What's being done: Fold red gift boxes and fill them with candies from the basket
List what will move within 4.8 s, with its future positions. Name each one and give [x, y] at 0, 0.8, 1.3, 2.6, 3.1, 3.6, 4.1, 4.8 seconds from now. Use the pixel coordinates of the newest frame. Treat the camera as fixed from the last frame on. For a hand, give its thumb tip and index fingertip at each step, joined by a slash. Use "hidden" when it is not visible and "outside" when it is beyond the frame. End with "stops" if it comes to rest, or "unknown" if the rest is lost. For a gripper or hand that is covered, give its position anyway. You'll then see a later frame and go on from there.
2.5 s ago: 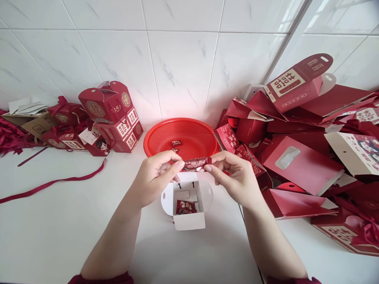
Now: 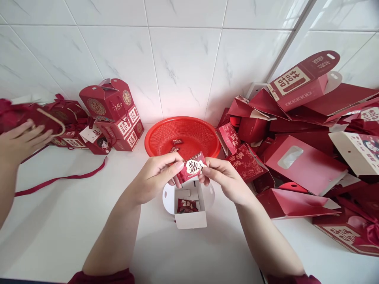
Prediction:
red wrapped candy with white label: [192, 167] [197, 157] [196, 157] [197, 166] [195, 168] [195, 167] [191, 174] [192, 171]
left hand: [185, 163]/[183, 176] [188, 158]/[184, 168] [189, 159]/[187, 167] [191, 162]/[192, 168] [187, 160]/[186, 173] stops
right hand: [202, 167]/[203, 179] [205, 164]/[203, 174] [202, 166]/[199, 171] [199, 173]/[196, 173] [200, 174]/[200, 175] [199, 172]/[202, 175] [194, 180]/[197, 183] [195, 175]/[199, 179]

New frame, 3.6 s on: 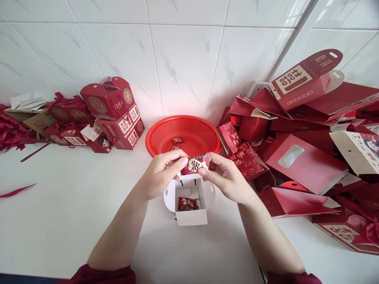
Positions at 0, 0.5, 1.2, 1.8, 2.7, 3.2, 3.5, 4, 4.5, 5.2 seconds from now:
red wrapped candy with white label: [196, 165] [192, 172] [193, 170] [192, 170] [195, 169] [195, 166] [195, 167] [193, 170] [196, 160] [194, 163]
left hand: [188, 159]/[190, 170] [190, 166]/[188, 172] [187, 166]/[188, 170] [188, 166]/[189, 168] [191, 166]/[191, 166] [189, 162]/[189, 165] [188, 163]/[187, 168] [187, 165]/[187, 169] [184, 158]/[185, 164] [185, 159]/[184, 167]
right hand: [200, 170]/[203, 174] [195, 178]/[197, 181] [196, 173]/[199, 178] [195, 173]/[198, 177] [197, 172]/[199, 176] [200, 168]/[202, 173] [199, 169]/[199, 174] [200, 165]/[199, 165] [206, 154]/[206, 158] [205, 157]/[208, 165]

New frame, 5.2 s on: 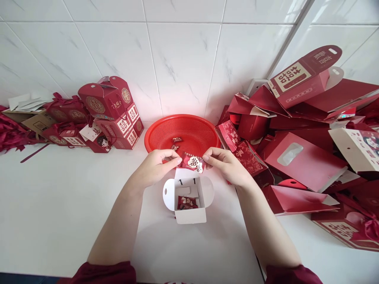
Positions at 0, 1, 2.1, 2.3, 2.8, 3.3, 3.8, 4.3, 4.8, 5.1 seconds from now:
right hand: [204, 156]/[206, 164] [202, 153]/[202, 161] [199, 160]/[200, 166] [200, 161]/[202, 168] [203, 166]/[203, 171] [203, 159]/[207, 172] [205, 159]/[209, 169] [207, 151]/[206, 163] [206, 152]/[209, 162] [206, 152]/[209, 162]

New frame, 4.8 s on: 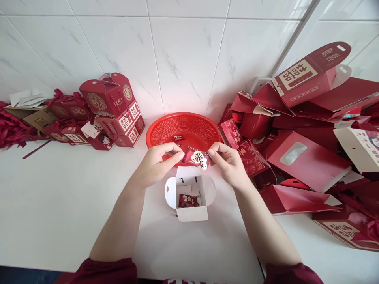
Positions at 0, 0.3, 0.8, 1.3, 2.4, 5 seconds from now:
red wrapped candy with white label: [196, 158] [196, 158] [201, 164] [181, 200] stops
left hand: [182, 153]/[181, 162] [182, 153]/[182, 162] [191, 172]/[187, 178] [177, 167]/[178, 167] [176, 162]/[176, 159] [180, 147]/[178, 145]
right hand: [209, 150]/[212, 160] [209, 150]/[212, 160] [206, 150]/[209, 159] [198, 166]/[193, 171] [199, 155]/[200, 161] [220, 153]/[214, 150]

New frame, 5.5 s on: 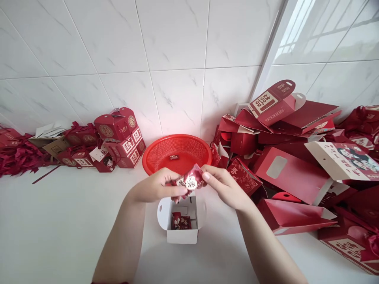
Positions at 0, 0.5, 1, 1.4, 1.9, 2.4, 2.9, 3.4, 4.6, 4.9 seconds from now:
red wrapped candy with white label: [191, 181] [192, 184] [187, 169] [191, 161] stops
left hand: [187, 192]/[183, 199] [198, 192]/[188, 195] [188, 171]/[185, 178] [185, 166]/[186, 175] [183, 168]/[185, 176] [187, 167]/[188, 169] [188, 167]/[189, 170] [187, 166]/[187, 170] [184, 164]/[185, 167] [184, 167]/[184, 170]
right hand: [200, 175]/[198, 186] [194, 174]/[198, 180] [197, 167]/[199, 174] [197, 168]/[193, 174] [197, 173]/[195, 178] [196, 171]/[195, 177] [197, 170]/[197, 177] [197, 169]/[199, 176] stops

